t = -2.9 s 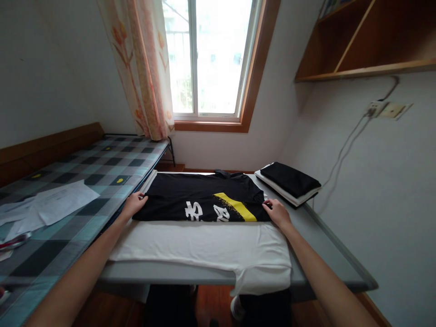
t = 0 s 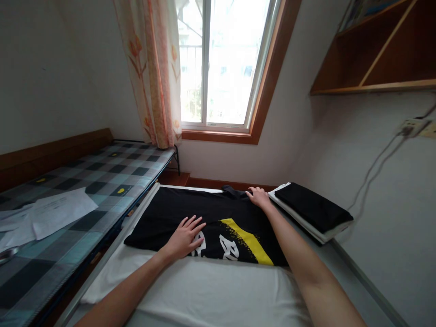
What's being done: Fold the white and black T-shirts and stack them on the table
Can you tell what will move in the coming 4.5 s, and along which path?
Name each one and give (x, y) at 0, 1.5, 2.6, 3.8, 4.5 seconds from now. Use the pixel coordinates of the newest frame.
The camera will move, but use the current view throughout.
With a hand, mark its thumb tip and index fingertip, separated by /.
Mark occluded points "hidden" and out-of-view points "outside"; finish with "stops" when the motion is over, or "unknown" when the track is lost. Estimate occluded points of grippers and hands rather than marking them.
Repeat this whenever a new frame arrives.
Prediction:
left hand: (203, 240)/(208, 224) (203, 239)/(208, 224) (228, 200)/(229, 197) (222, 201)/(227, 196) (230, 203)/(231, 201)
right hand: (247, 192)/(249, 190) (255, 217)/(245, 210) (249, 205)/(250, 196) (262, 206)/(259, 205) (247, 207)/(245, 203)

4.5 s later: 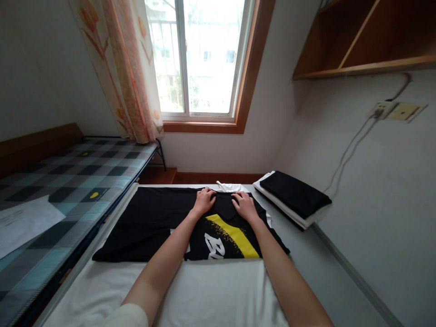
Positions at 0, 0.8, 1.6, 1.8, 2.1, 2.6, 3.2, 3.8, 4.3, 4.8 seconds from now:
black T-shirt with yellow and white print: (196, 227) (196, 223) (195, 224) (194, 223) (193, 214) (191, 223) stops
left hand: (216, 197)/(217, 195) (173, 189)/(174, 186) (146, 192)/(148, 191) (142, 189)/(143, 189) (141, 181)/(141, 181) (121, 223)/(124, 223) (122, 233)/(129, 231) (193, 223)/(197, 223) (211, 223)/(209, 224) (134, 229)/(142, 225)
right hand: (233, 200)/(231, 196) (238, 199)/(237, 196) (245, 195)/(243, 194) (243, 191)/(242, 190) (243, 184)/(241, 184) (257, 213)/(253, 212) (259, 217)/(255, 213) (264, 208)/(260, 206) (254, 215)/(251, 213) (257, 217)/(254, 215)

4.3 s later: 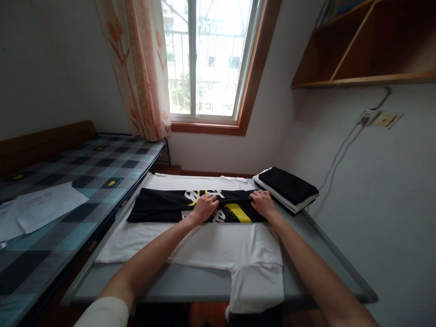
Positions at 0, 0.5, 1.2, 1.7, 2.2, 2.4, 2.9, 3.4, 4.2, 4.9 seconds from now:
black T-shirt with yellow and white print: (203, 205) (202, 206) (203, 206) (201, 206) (202, 205) (202, 207) (202, 206) (205, 206) (218, 206) (218, 206)
left hand: (217, 205)/(215, 207) (152, 208)/(158, 205) (144, 206)/(147, 204) (187, 205)/(188, 195) (164, 197)/(163, 190) (155, 192)/(155, 188) (151, 196)/(147, 194) (162, 190)/(158, 186) (199, 197)/(198, 195) (210, 202)/(209, 194)
right hand: (253, 201)/(251, 200) (255, 203)/(253, 202) (250, 204)/(250, 204) (200, 200)/(202, 190) (236, 198)/(241, 192) (242, 200)/(246, 193) stops

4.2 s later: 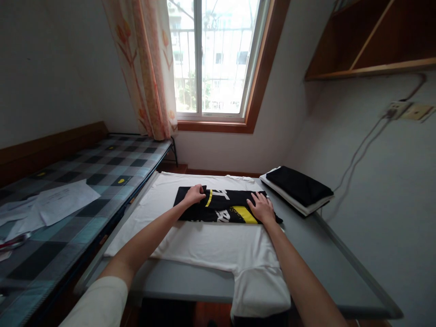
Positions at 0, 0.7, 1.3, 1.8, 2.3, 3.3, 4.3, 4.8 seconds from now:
black T-shirt with yellow and white print: (223, 205) (223, 206) (222, 205) (222, 206) (222, 205) (208, 205) stops
left hand: (204, 196)/(203, 194) (214, 202)/(214, 194) (214, 203)/(214, 194) (213, 203)/(214, 195) (209, 201)/(211, 197) (215, 204)/(216, 195) (218, 211)/(221, 199) (218, 213)/(216, 194)
right hand: (248, 200)/(252, 194) (248, 200)/(252, 194) (260, 194)/(267, 193) (261, 189)/(264, 188) (261, 195)/(263, 194) (222, 203)/(222, 192) (240, 221)/(231, 216) (215, 200)/(218, 191)

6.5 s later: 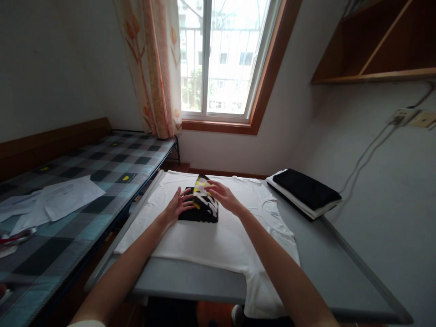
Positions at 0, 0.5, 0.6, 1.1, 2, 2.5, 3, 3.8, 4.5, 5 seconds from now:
black T-shirt with yellow and white print: (202, 202) (197, 202) (196, 202) (198, 203) (198, 201) (236, 201) (260, 197) hidden (302, 183) (304, 184)
white T-shirt: (211, 230) (211, 230) (211, 230) (211, 230) (211, 230) (211, 230) (211, 230) (211, 230) (211, 230) (225, 220)
left hand: (182, 187)/(193, 190) (187, 204)/(188, 191) (186, 204)/(187, 193) (190, 202)/(191, 192) (187, 199)/(187, 195) (189, 205)/(191, 204) (189, 206)/(191, 202) (190, 206)/(192, 202) (189, 205)/(192, 202) (189, 209)/(191, 201)
right hand: (210, 191)/(207, 183) (199, 208)/(199, 195) (198, 208)/(198, 196) (190, 200)/(193, 190) (206, 205)/(211, 198) (244, 194)/(246, 192) (266, 184)/(267, 178) unknown

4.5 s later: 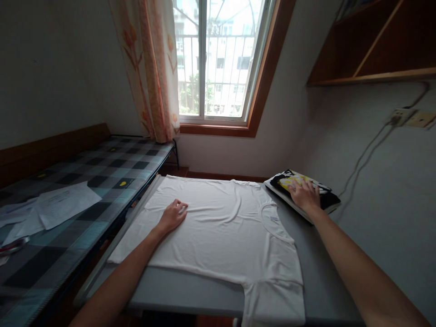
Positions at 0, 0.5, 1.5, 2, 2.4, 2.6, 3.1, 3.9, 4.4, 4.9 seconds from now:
white T-shirt: (212, 227) (214, 229) (211, 195) (213, 197) (212, 198) (212, 196) (215, 196) (221, 197) (220, 195) (218, 195)
left hand: (186, 211)/(188, 207) (185, 215)/(187, 207) (186, 191)/(182, 184) (182, 194)/(180, 188) (172, 210)/(169, 199) (174, 204)/(171, 194) (178, 205)/(178, 197) (242, 236)/(249, 232) (234, 199)/(234, 196) (230, 201)/(233, 200)
right hand: (290, 186)/(293, 181) (253, 228)/(252, 217) (240, 192)/(240, 185) (247, 195)/(244, 191) (252, 214)/(253, 204) (252, 207)/(251, 199) (256, 210)/(254, 205) (258, 210)/(255, 209) (274, 199)/(263, 200) (262, 208)/(259, 204)

